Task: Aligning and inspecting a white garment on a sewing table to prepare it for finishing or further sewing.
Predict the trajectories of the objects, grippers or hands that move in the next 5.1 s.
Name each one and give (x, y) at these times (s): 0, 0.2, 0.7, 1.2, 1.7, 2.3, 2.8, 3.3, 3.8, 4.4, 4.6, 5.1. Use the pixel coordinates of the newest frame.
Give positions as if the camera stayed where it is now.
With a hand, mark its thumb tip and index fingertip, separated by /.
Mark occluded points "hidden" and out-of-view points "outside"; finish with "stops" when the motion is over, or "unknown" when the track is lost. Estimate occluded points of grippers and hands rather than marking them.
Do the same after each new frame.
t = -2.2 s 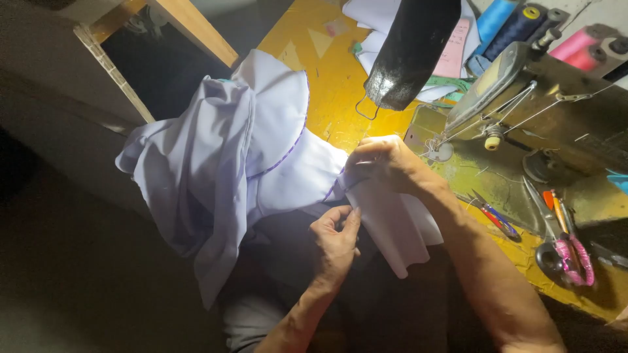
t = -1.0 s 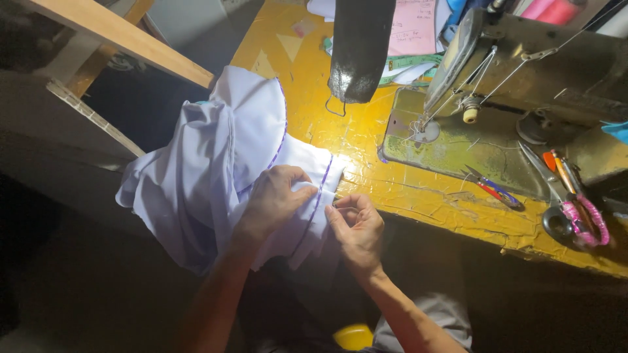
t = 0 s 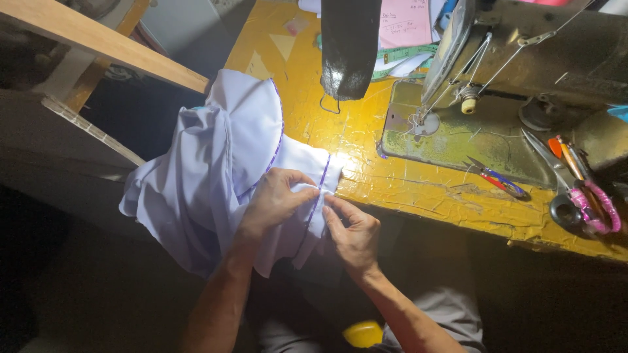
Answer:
white blouse with purple trim: (221, 172) (221, 172) (221, 172) (221, 172) (221, 172) (221, 172) (221, 172) (221, 172) (221, 172) (221, 172) (221, 178) (221, 200)
small white fabric sleeve piece: (299, 230) (298, 230) (298, 231) (300, 231) (300, 229) (303, 225) (318, 233) (315, 225) (315, 241) (340, 255) (394, 269) (406, 303)
left hand: (316, 191)/(318, 185) (315, 190)/(318, 185) (315, 190)/(316, 185) (316, 191)/(315, 187) (315, 192)/(316, 188) (313, 191)/(312, 187) (316, 209)/(314, 201) (296, 229)/(298, 212) (255, 274)/(256, 251) (290, 289)/(294, 277) (251, 210)/(215, 197) (236, 205)/(243, 191)
right hand: (324, 207)/(325, 196) (323, 211)/(323, 196) (324, 211)/(325, 194) (326, 214)/(327, 195) (333, 223)/(327, 199) (331, 223)/(327, 200) (327, 234)/(326, 228) (336, 257)/(350, 250) (349, 276)/(344, 268) (399, 273)/(396, 271) (431, 280)/(416, 267) (359, 335)/(355, 263)

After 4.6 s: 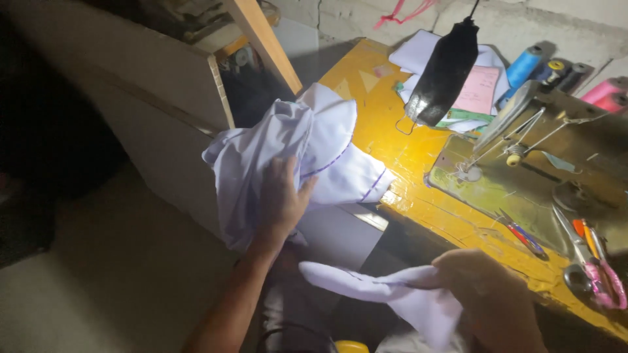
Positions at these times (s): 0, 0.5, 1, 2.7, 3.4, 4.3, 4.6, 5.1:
white blouse with purple trim: (286, 162) (286, 175) (336, 208) (416, 352) (363, 348) (360, 339) (356, 339) (354, 337)
small white fabric sleeve piece: (402, 294) (408, 321) (459, 334) stops
left hand: (318, 183)/(297, 162) (322, 166)/(332, 156) (275, 225)/(253, 196) outside (325, 291)/(327, 293) (273, 309)/(283, 302) (251, 313)/(262, 305) (251, 329)/(255, 314)
right hand: (452, 278)/(441, 265) (389, 287)/(398, 237) (396, 204)/(394, 185) outside (394, 341)/(398, 333) (357, 300)/(355, 291) (364, 304)/(364, 298) (367, 316)/(366, 310)

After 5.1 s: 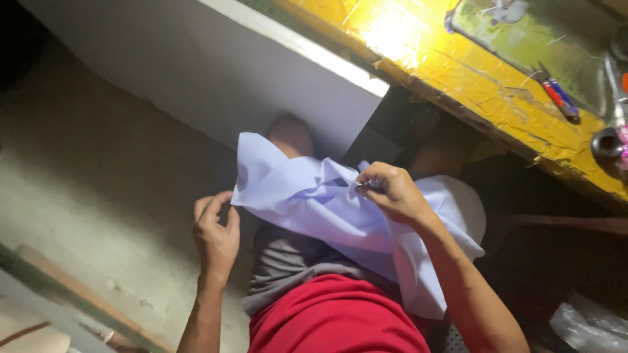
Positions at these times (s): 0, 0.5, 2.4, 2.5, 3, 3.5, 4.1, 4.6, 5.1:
white blouse with purple trim: (343, 211) (358, 209) outside outside outside outside outside outside outside
left hand: (231, 210)/(232, 195) (346, 173)/(357, 162) outside outside outside outside outside outside outside
right hand: (359, 190)/(359, 185) (369, 186)/(366, 181) outside (475, 26)/(484, 34) (468, 40)/(470, 16) (420, 41)/(419, 14) (489, 52)/(529, 14) (482, 52)/(512, 19) (495, 36)/(524, 4)

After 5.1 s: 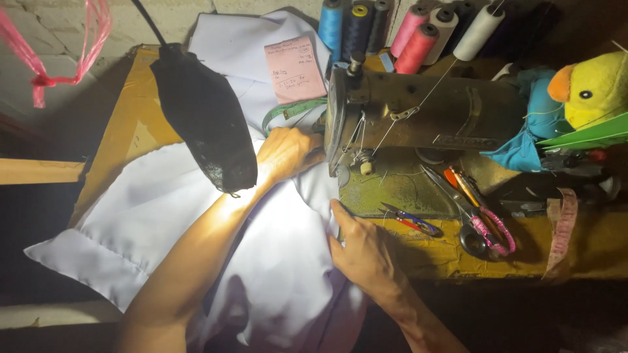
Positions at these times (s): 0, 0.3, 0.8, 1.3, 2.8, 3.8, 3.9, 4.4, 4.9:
white blouse with purple trim: (216, 250) (210, 258) (201, 262) (191, 289) stops
small white fabric sleeve piece: hidden hidden hidden (398, 347) (276, 275) outside outside (285, 293) (274, 268)
left hand: (323, 156)/(313, 149) (300, 194)/(296, 185) (291, 209)/(300, 181) (368, 297)/(366, 285) (176, 277)/(159, 281) outside outside (218, 248)/(222, 226) (163, 181)/(189, 197)
right hand: (327, 235)/(332, 199) (331, 257)/(327, 237) (331, 266)/(328, 241) (386, 271)/(370, 243) (335, 345)/outside outside outside (339, 267)/(342, 270) (338, 266)/(341, 269)

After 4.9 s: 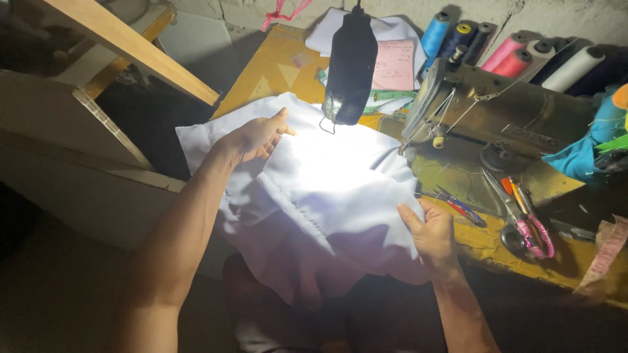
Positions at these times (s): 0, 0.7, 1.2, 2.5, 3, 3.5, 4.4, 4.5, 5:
white blouse with purple trim: (275, 191) (275, 191) (275, 191) (287, 162) (286, 163) (289, 163) stops
small white fabric sleeve piece: (339, 196) (355, 222) (347, 196) (358, 196) (356, 197) (359, 197) (363, 197) stops
left hand: (283, 109)/(288, 132) (360, 218)/(356, 222) (370, 182)/(378, 181) (384, 164)/(387, 155) (382, 165)/(386, 146) (395, 161)/(392, 146) (407, 158)/(396, 153) (407, 153)/(391, 157) (407, 155)/(391, 158)
right hand: (392, 204)/(393, 208) (392, 218)/(390, 215) (413, 188)/(394, 170) (398, 184)/(396, 179) (399, 185)/(397, 183) (399, 186)/(402, 188) (404, 186)/(407, 191) (413, 187)/(408, 195) (421, 192)/(412, 200)

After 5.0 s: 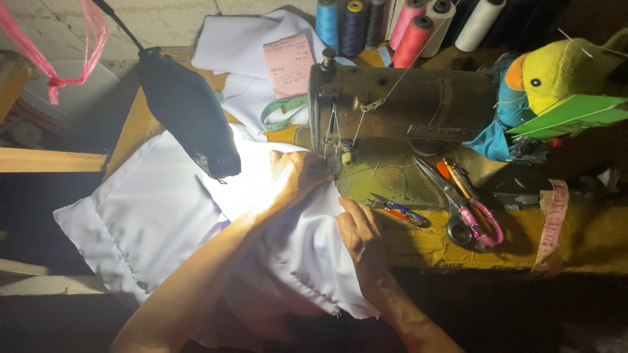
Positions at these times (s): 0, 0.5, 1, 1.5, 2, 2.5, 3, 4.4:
white blouse with purple trim: (194, 230) (199, 233) (198, 232) (191, 225) (191, 214) (192, 213) (191, 214) (199, 233)
small white fabric sleeve piece: (294, 240) (300, 239) (301, 241) (287, 229) (284, 221) (282, 219) (283, 221) (260, 222)
left hand: (332, 174)/(316, 182) (323, 183)/(319, 182) (316, 201)/(327, 178) (310, 181)/(319, 161) (310, 175)/(319, 156) (311, 175)/(320, 155) (296, 167)/(300, 149) (335, 318)/(339, 310)
right hand: (353, 217)/(345, 230) (340, 214)/(341, 220) (337, 219)/(338, 221) (327, 204)/(327, 206) (311, 207)/(318, 205) (317, 203)/(316, 204) (316, 202)/(315, 200) (275, 201)/(282, 190)

